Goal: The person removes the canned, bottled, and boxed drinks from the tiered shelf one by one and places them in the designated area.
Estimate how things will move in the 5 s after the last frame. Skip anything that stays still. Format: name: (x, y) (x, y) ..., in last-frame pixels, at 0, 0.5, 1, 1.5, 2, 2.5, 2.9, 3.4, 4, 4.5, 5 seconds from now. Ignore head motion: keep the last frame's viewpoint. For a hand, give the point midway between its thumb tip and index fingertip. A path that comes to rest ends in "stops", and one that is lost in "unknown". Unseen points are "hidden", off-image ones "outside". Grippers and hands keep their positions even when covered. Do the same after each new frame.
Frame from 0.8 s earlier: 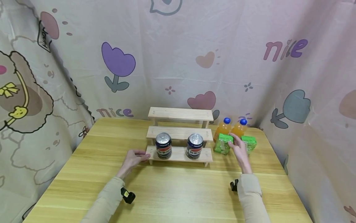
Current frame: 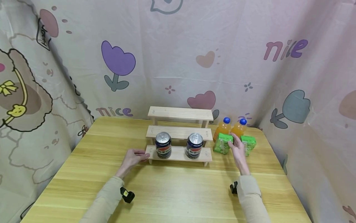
dark Pepsi can: (194, 146) (194, 146) (194, 146) (194, 146) (195, 146) (201, 146) (216, 145) (235, 147) (249, 152) (249, 156) (247, 156)
right hand: (229, 137) (222, 136) (201, 140) (190, 143) (190, 143) (197, 143) (214, 142) (234, 144) (248, 149) (248, 152) (248, 152)

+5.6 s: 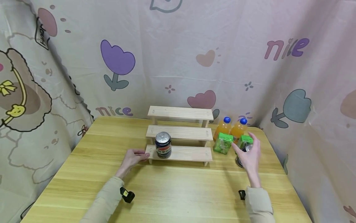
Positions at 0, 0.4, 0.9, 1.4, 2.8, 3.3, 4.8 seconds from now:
dark Pepsi can: (163, 144) (163, 144) (163, 144) (163, 144) (168, 144) (182, 145) (227, 154)
right hand: (238, 139) (218, 135) (182, 139) (164, 142) (162, 140) (177, 141) (225, 151)

